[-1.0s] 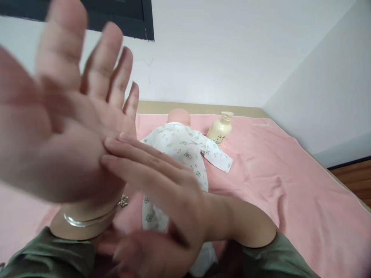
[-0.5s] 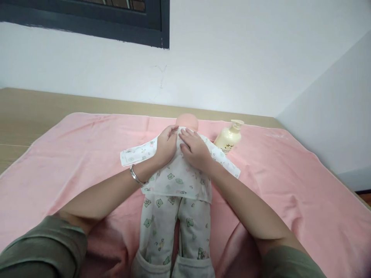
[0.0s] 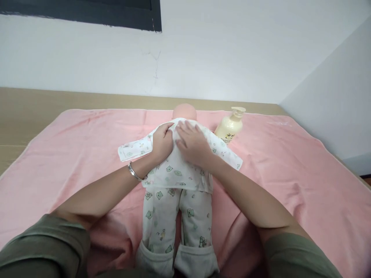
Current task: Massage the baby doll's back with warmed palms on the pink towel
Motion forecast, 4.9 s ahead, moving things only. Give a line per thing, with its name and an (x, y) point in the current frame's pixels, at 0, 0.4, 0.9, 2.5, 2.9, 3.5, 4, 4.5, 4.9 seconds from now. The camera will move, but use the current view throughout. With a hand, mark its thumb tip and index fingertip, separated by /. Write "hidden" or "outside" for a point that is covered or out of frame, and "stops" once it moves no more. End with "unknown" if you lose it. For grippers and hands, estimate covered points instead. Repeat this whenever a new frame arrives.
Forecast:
left hand: (169, 131)/(176, 125) (169, 131)/(176, 125) (169, 131)/(176, 126) (176, 129)/(179, 127) (180, 136)/(184, 135) (179, 136)/(182, 140) (180, 137)/(182, 143) (178, 132)/(177, 139) (178, 132)/(179, 134)
right hand: (179, 139)/(177, 127) (174, 145)/(173, 131) (173, 150)/(174, 132) (180, 144)/(183, 129) (186, 134)/(189, 130) (185, 135)/(188, 133) (187, 131)/(190, 131) (184, 135)/(186, 135) (183, 138)/(185, 134)

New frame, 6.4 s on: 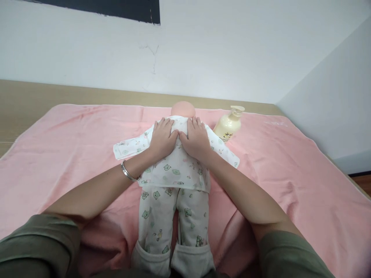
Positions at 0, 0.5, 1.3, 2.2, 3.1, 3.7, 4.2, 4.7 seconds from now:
left hand: (174, 128)/(175, 122) (173, 131)/(178, 133) (179, 131)/(175, 129) (177, 124)/(173, 130) (182, 135)/(178, 135) (180, 133)/(177, 131) (173, 129)/(177, 126) (172, 130)/(177, 127)
right hand: (181, 131)/(188, 118) (183, 136)/(183, 138) (185, 127)/(188, 130) (183, 130)/(188, 132) (184, 123)/(190, 133) (184, 123)/(189, 130) (184, 133)/(178, 123) (182, 132)/(180, 118)

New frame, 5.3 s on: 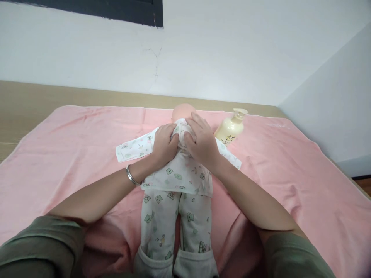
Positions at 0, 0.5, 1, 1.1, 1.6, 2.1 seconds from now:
left hand: (176, 133)/(181, 133) (176, 132)/(179, 134) (216, 110)/(217, 118) (226, 91)/(230, 105) (219, 92)/(238, 97) (196, 104)/(206, 110)
right hand: (188, 131)/(182, 121) (183, 150)/(181, 137) (238, 114)/(228, 93) (247, 102)/(242, 82) (224, 105)/(219, 109) (230, 99)/(223, 112)

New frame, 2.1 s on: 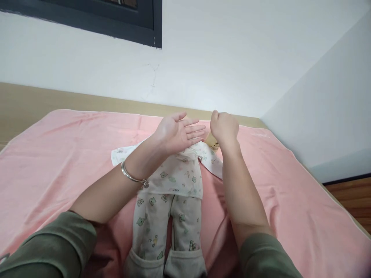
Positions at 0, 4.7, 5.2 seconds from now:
right hand: (217, 111)/(212, 122) (171, 141)/(165, 127) (173, 144)/(175, 133)

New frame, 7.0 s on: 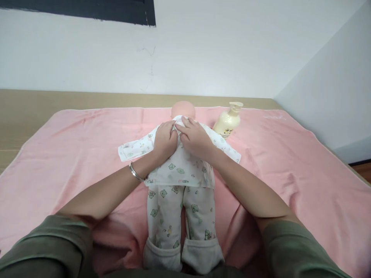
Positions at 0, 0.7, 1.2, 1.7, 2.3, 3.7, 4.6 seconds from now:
left hand: (173, 130)/(180, 126) (177, 129)/(178, 130) (180, 130)/(179, 135) (178, 126)/(177, 132) (177, 127)/(177, 132) (179, 127)/(178, 129) (180, 133)/(181, 136)
right hand: (182, 134)/(175, 125) (188, 132)/(188, 132) (187, 134)/(187, 136) (185, 135)/(185, 135) (183, 135)/(184, 129) (184, 134)/(184, 130) (187, 127)/(189, 124)

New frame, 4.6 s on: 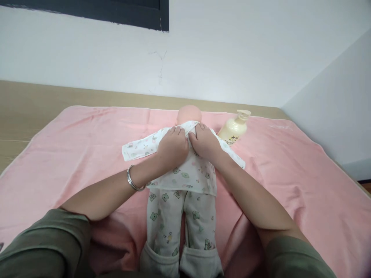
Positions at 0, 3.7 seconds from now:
left hand: (185, 136)/(185, 139) (238, 117)/(243, 112)
right hand: (192, 130)/(193, 128) (233, 108)/(224, 88)

